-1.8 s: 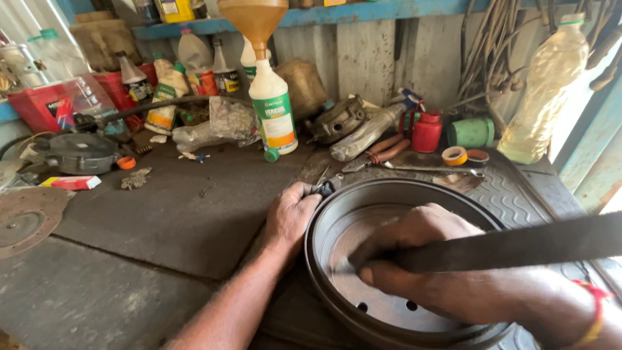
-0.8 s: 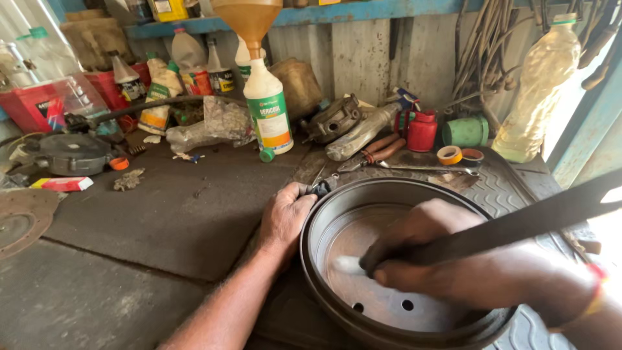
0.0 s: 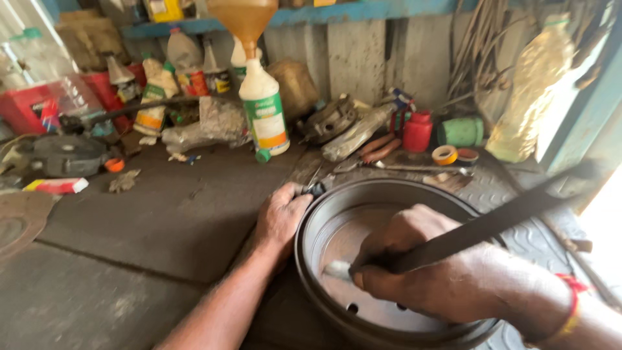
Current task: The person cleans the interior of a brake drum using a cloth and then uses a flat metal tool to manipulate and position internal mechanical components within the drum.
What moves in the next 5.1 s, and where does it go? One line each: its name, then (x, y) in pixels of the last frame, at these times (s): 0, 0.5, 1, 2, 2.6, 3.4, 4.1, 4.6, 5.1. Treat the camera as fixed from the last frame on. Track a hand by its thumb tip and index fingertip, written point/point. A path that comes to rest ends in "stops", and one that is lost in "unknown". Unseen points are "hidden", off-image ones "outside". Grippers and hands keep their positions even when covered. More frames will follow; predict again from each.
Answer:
long flat metal blade: (466, 233) (486, 222) (500, 218) (477, 214) (468, 211) (512, 199) (487, 218) (466, 225) (451, 232)
left hand: (309, 195)/(309, 193) (306, 194)/(305, 191) (306, 196)/(305, 195) (304, 194)/(306, 193) (304, 196)/(304, 193) (322, 214)/(309, 208) (337, 180)/(326, 191) (311, 184)/(312, 200) (312, 182)/(313, 192)
right hand: (350, 282)/(364, 280) (369, 284)/(378, 278) (392, 277)/(388, 260) (381, 279)/(374, 267) (398, 270)/(385, 262) (424, 250)/(423, 245) (404, 263)/(405, 260) (364, 266)/(368, 253) (364, 276)/(376, 255)

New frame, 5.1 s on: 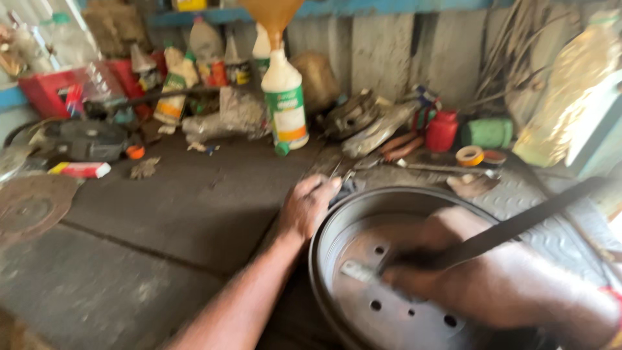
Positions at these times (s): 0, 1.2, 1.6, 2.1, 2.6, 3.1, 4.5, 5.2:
long flat metal blade: (486, 240) (486, 236) (481, 259) (488, 251) (487, 255) (496, 270) (490, 297) (513, 243)
left hand: (336, 180)/(336, 191) (336, 183)/(338, 197) (337, 183)/(338, 197) (338, 184)/(338, 201) (338, 184)/(340, 197) (337, 183)/(338, 198) (339, 182)/(340, 198) (336, 201)/(308, 221)
right hand: (393, 279)/(403, 259) (372, 263)/(378, 259) (365, 284)/(371, 283) (379, 268)/(381, 262) (385, 276)/(375, 262) (384, 277)/(375, 266) (402, 303)/(389, 291) (419, 248)/(411, 241)

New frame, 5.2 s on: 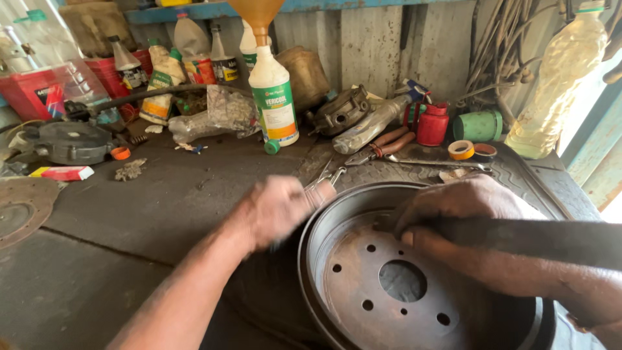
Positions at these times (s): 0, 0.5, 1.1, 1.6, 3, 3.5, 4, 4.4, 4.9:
long flat metal blade: (505, 236) (489, 244) (469, 265) (470, 258) (474, 258) (468, 275) (467, 267) (470, 265) (472, 255)
left hand: (325, 195)/(297, 216) (367, 202)/(344, 195) (347, 176)/(323, 198) (313, 181)/(309, 195) (314, 180)/(308, 194) (314, 182)/(309, 197) stops
right hand: (408, 242)/(401, 235) (396, 247)/(380, 231) (372, 260)/(356, 226) (361, 266)/(356, 238) (380, 289)/(362, 272) (367, 283)/(352, 262) (382, 273)/(366, 251) (385, 283)/(367, 265) (383, 280)/(375, 269)

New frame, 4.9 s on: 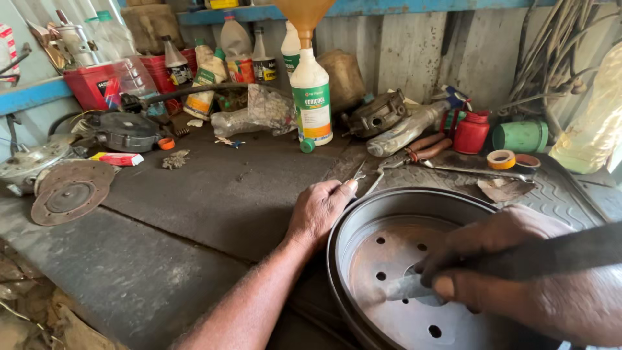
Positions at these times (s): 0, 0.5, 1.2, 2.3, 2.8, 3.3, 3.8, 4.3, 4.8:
long flat metal blade: (515, 264) (514, 264) (530, 245) (539, 232) (542, 256) (552, 247) (545, 250) (541, 248) (536, 236)
right hand: (421, 281)/(411, 272) (413, 288)/(407, 274) (410, 269)/(415, 257) (419, 262)/(423, 252) (422, 279)/(424, 258) (436, 274)/(431, 251) (423, 273)/(412, 247) (412, 264)/(407, 247) (410, 259)/(405, 241)

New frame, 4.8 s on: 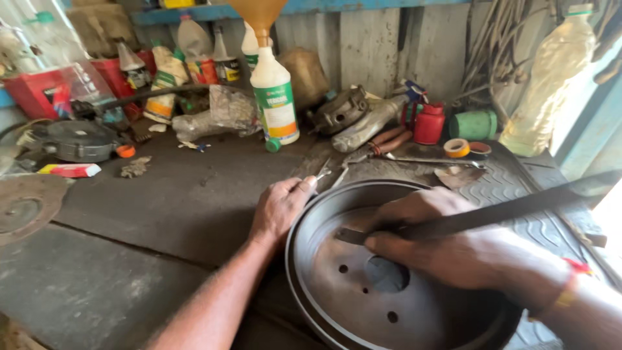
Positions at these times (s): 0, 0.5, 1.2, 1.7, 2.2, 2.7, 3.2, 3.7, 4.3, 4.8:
long flat metal blade: (481, 216) (438, 242) (467, 258) (467, 275) (475, 270) (473, 279) (469, 266) (463, 271) (454, 273) (462, 267)
right hand: (368, 247)/(366, 230) (358, 262)/(354, 231) (376, 285)/(385, 276) (369, 298)/(368, 285) (375, 294)/(381, 285) (372, 300)/(371, 285) (367, 298)/(367, 289) (366, 290)/(365, 278) (366, 288)/(366, 284) (366, 287)/(369, 283)

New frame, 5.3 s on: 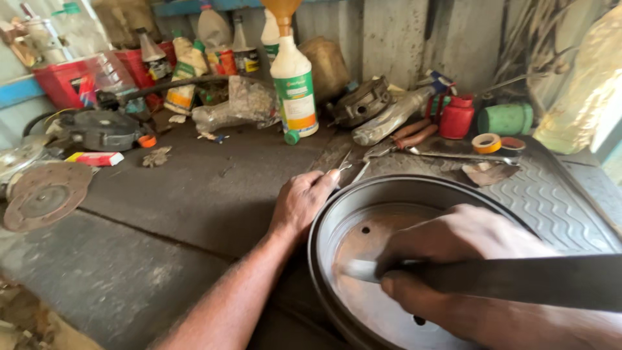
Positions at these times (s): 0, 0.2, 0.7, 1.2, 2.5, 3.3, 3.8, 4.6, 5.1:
long flat metal blade: (491, 278) (491, 270) (498, 261) (496, 255) (500, 238) (493, 226) (489, 227) (496, 221) (542, 191)
round metal brake drum: (426, 266) (425, 268) (427, 267) (427, 267) (430, 274) (435, 273) (432, 272) (432, 275) (440, 276)
right hand: (386, 286)/(390, 279) (371, 279)/(370, 264) (389, 277)/(392, 260) (397, 281)/(395, 269) (394, 266)/(381, 235) (402, 247)/(415, 236) (397, 254)/(405, 240) (411, 251)/(423, 246) (432, 201)/(443, 189)

